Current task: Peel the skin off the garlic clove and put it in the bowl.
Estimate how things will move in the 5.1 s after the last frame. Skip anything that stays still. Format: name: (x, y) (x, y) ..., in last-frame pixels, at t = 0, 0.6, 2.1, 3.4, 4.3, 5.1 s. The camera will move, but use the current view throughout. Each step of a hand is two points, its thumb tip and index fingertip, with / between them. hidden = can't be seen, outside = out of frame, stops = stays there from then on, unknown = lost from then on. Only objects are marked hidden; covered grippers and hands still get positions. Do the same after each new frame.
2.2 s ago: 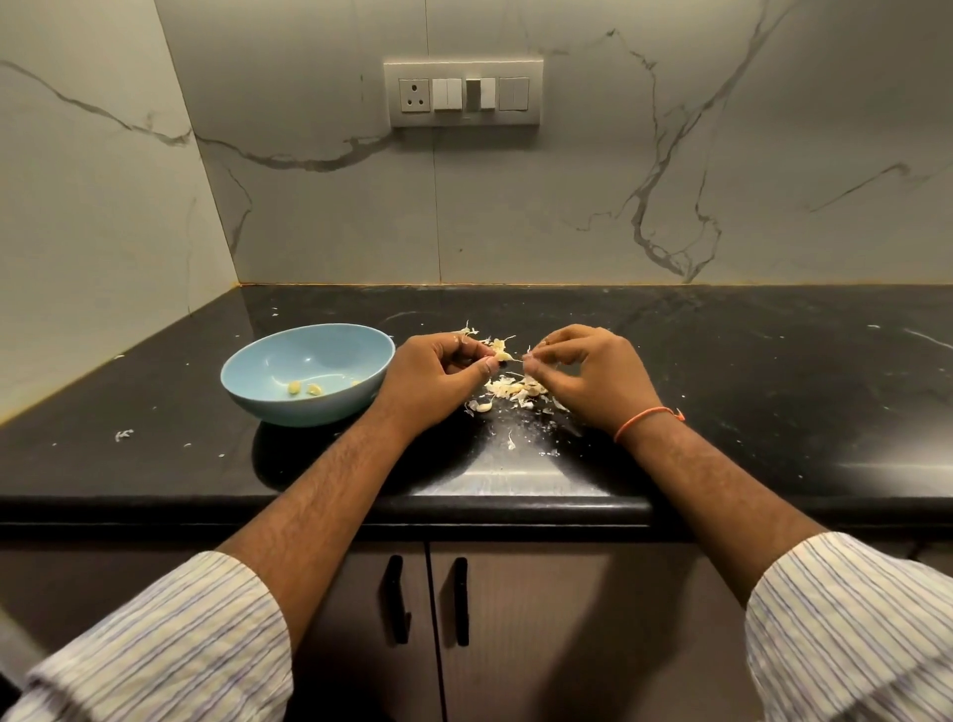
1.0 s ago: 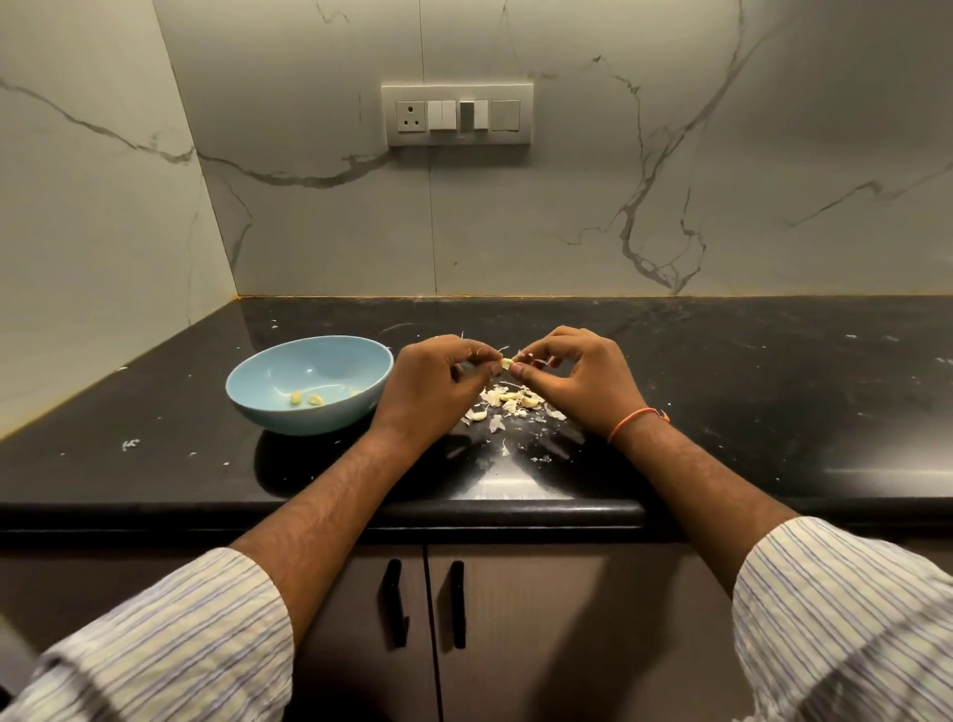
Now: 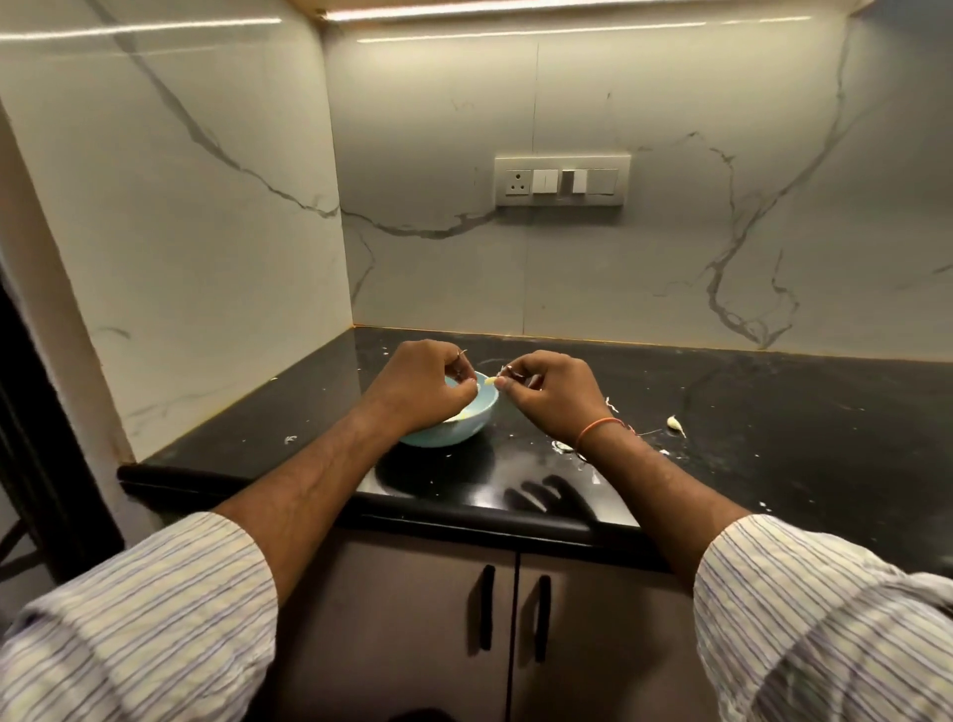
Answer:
small garlic clove: (490, 381) (583, 398) (488, 374) (571, 421) stops
left hand: (474, 380)/(471, 378) (580, 408)/(580, 390) (490, 384)/(483, 371) (569, 428)/(570, 417) (575, 426)/(568, 416) (569, 424)/(575, 413)
right hand: (499, 381)/(503, 380) (592, 401)/(595, 401) (493, 373)/(499, 373) (576, 425)/(575, 417) (577, 424)/(577, 415) (615, 413)/(620, 415)

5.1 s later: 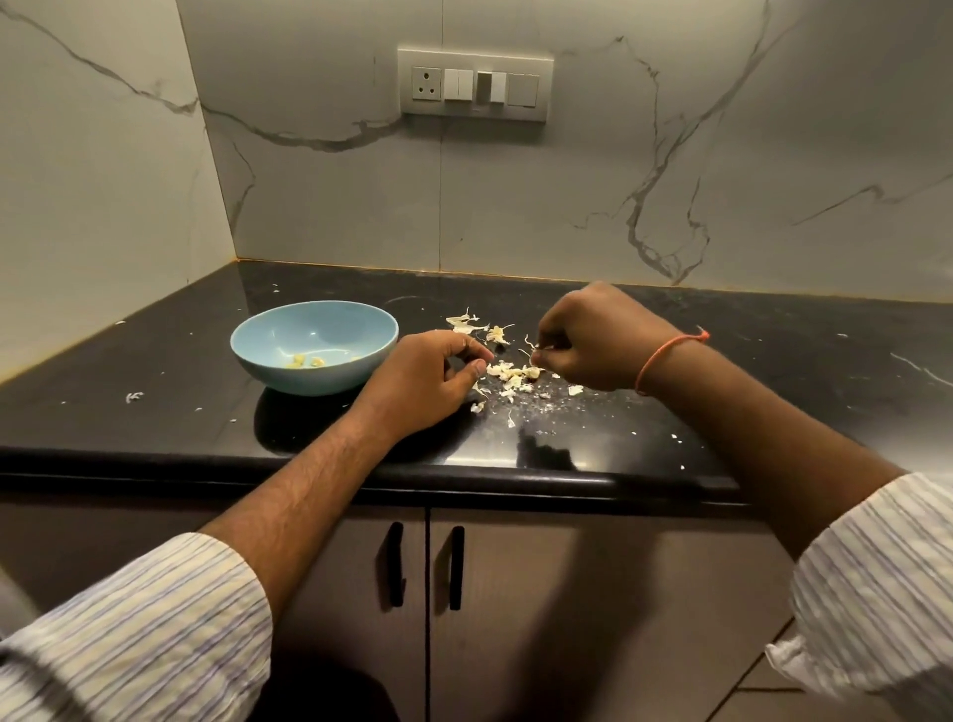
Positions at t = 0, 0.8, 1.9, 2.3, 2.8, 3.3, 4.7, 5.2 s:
small garlic clove: (490, 362) (496, 366) (503, 370) (494, 360) (487, 354) (484, 357) (492, 356) (439, 271)
left hand: (482, 364)/(489, 351) (488, 373)/(491, 362) (502, 381)/(504, 348) (489, 365)/(491, 356) (477, 353)/(479, 349) (474, 359)/(478, 346) (489, 359)/(489, 350) (420, 272)/(429, 268)
right hand: (531, 349)/(537, 351) (500, 375)/(503, 355) (521, 358)/(529, 365) (501, 361)/(505, 370) (508, 360)/(508, 351) (495, 362)/(502, 354) (502, 358)/(507, 353) (454, 277)/(445, 274)

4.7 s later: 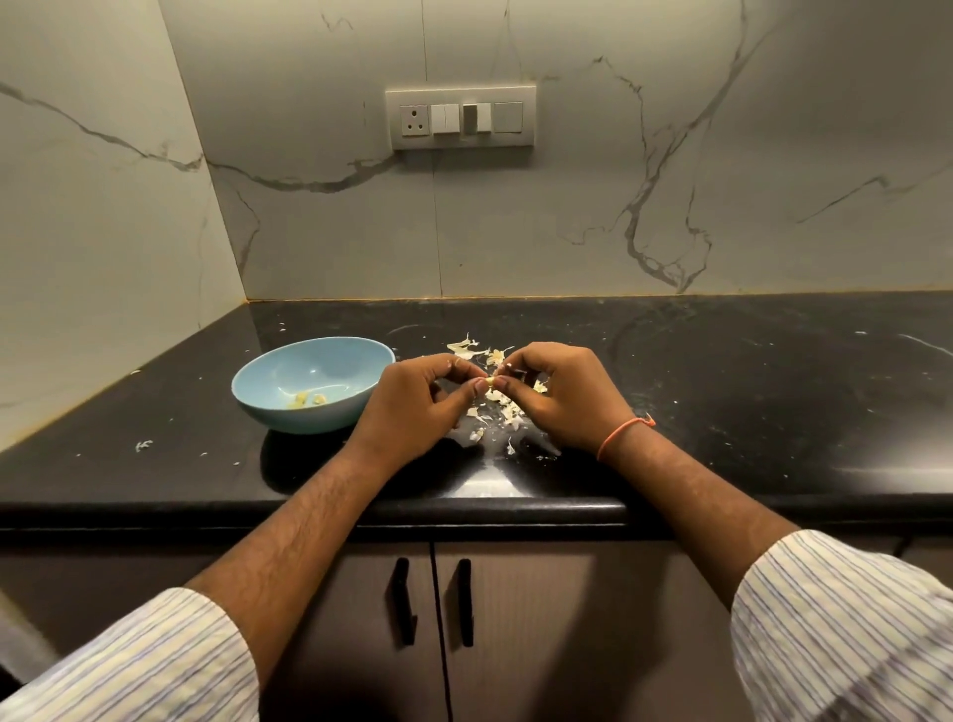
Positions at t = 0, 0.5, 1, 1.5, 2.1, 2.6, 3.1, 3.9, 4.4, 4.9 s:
small garlic clove: (490, 381) (427, 303) (346, 304) (352, 302) (322, 358) (300, 397) stops
plump garlic clove: hidden hidden hidden hidden hidden hidden (514, 394) (509, 366) stops
left hand: (483, 387)/(483, 377) (404, 308)/(413, 303) (309, 302)/(313, 302) (322, 308)/(331, 300) (348, 343)/(344, 337) (491, 405)/(480, 374) (503, 391)/(505, 383) (508, 377)/(503, 347) (499, 367)/(500, 352) (510, 372)/(502, 367)
right hand: (497, 384)/(503, 378) (438, 310)/(428, 308) (336, 306)/(338, 314) (363, 298)/(359, 310) (395, 346)/(399, 345) (534, 354)/(524, 350) (524, 388)/(528, 381) (514, 365)/(509, 371) (517, 363)/(513, 368) (514, 370)/(509, 378)

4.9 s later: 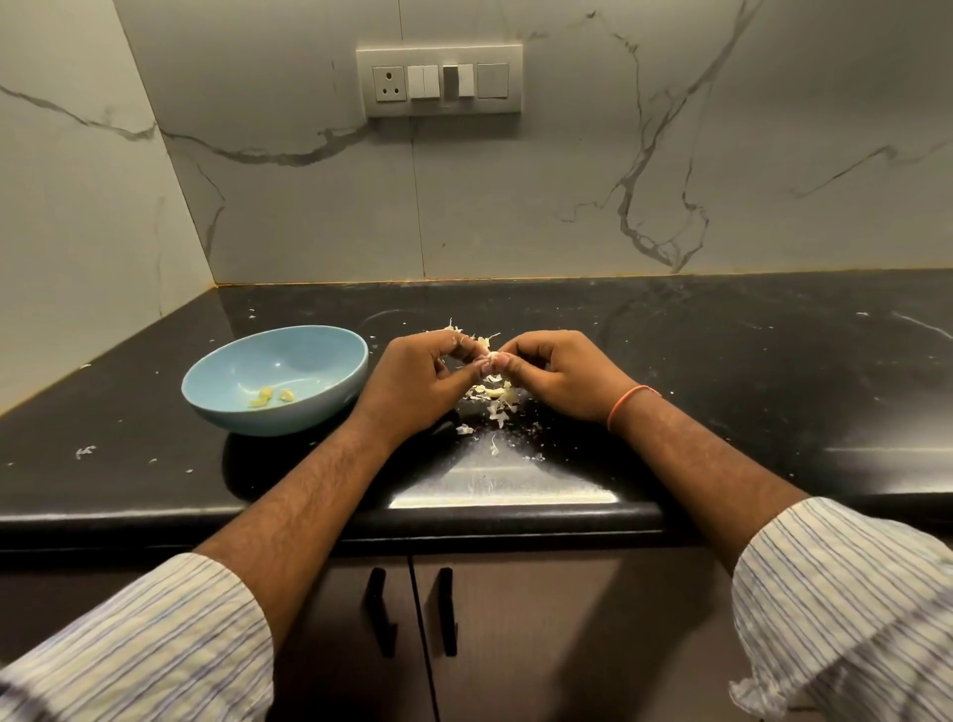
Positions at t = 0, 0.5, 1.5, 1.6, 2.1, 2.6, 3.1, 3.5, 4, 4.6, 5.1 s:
plump garlic clove: (491, 357) (496, 369) (486, 356) (483, 355) (487, 349) (485, 350) (483, 346) (483, 348) (480, 359) (484, 361) (533, 327)
left hand: (494, 364)/(485, 357) (498, 378)/(490, 366) (488, 359)/(490, 342) (486, 358)/(487, 341) (480, 355)/(485, 337) (478, 357)/(485, 343) (477, 353)/(475, 350) (474, 352)/(475, 351) (478, 359)/(471, 368) (477, 360)/(468, 373) (477, 366)/(481, 382)
right hand: (499, 361)/(493, 369) (499, 369)/(510, 381) (490, 349)/(493, 374) (486, 353)/(485, 374) (496, 353)/(497, 376) (491, 354)/(493, 377) (491, 349)/(495, 366) (490, 348)/(493, 364) (483, 364)/(488, 376) (482, 366)/(484, 388) (487, 364)/(491, 387)

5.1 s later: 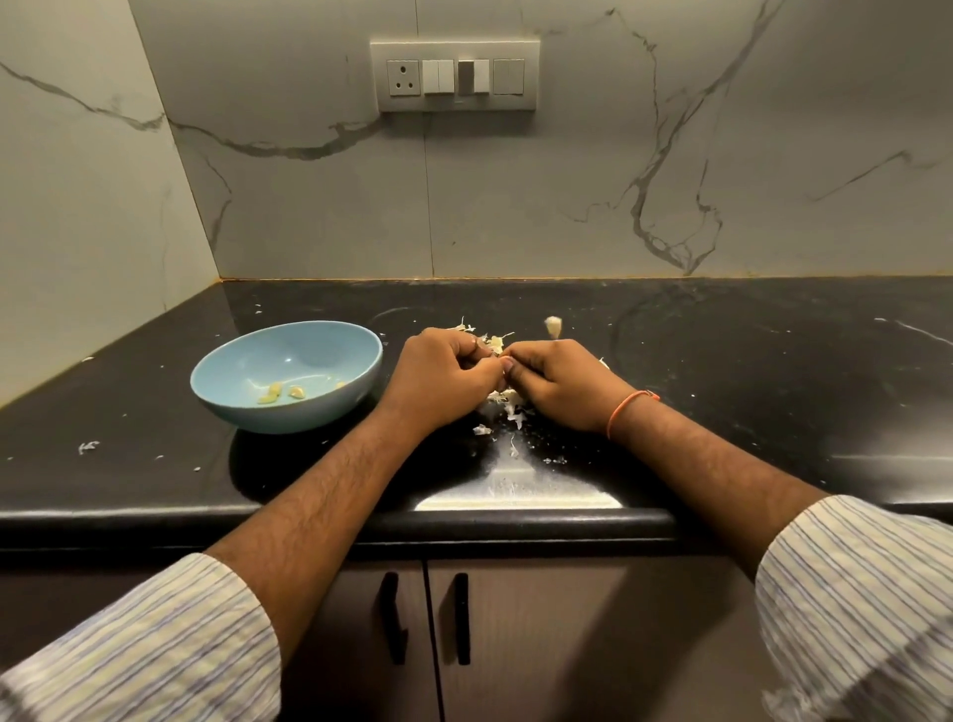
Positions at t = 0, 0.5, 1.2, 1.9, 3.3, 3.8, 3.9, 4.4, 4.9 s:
plump garlic clove: (552, 326) (600, 356) (667, 399) (509, 347) (505, 345) (504, 351) (503, 351) (500, 355) (511, 343)
left hand: (494, 365)/(499, 382) (490, 353)/(501, 360) (506, 367)/(517, 360) (508, 356)/(506, 338) (491, 348)/(494, 345) (503, 355)/(499, 348) (502, 355)/(501, 351) (502, 355)/(497, 359) (505, 350)/(506, 338)
right hand: (504, 364)/(508, 387) (508, 382)/(510, 365) (670, 416)/(669, 395) (517, 352)/(521, 327) (515, 358)/(512, 343) (514, 353)/(510, 357) (513, 353)/(510, 361) (510, 355)/(508, 372) (519, 344)/(515, 349)

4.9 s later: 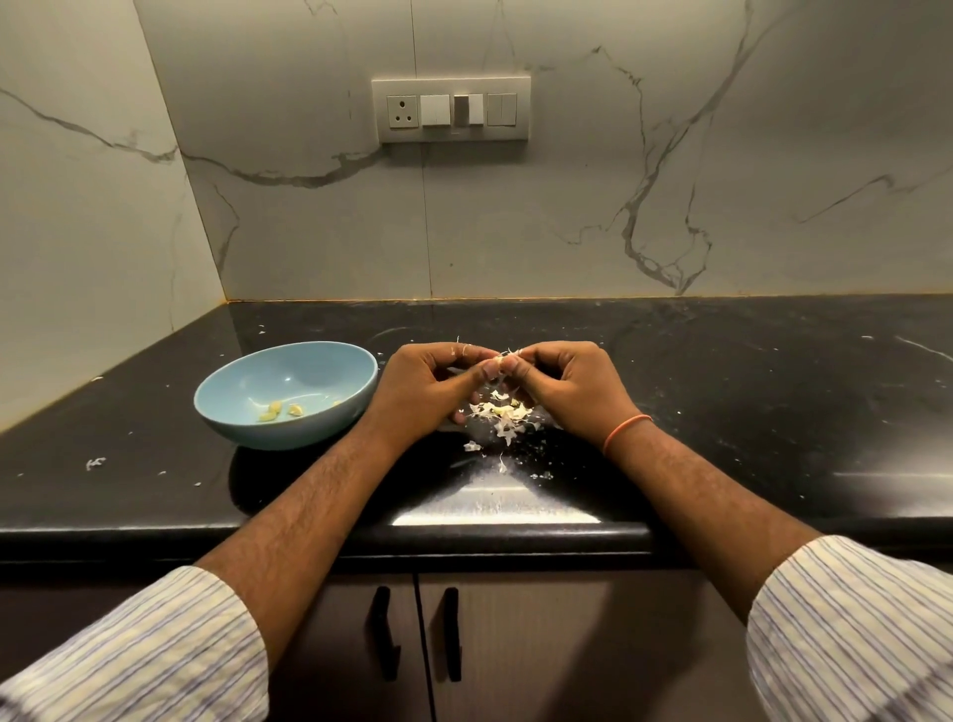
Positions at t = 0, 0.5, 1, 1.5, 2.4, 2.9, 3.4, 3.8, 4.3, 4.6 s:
left hand: (494, 368)/(496, 357) (484, 365)/(490, 358) (473, 354)/(482, 356) (485, 365)/(493, 348) (495, 369)/(496, 351) (482, 366)/(493, 357) (484, 364)/(486, 350) (487, 372)/(488, 355) stops

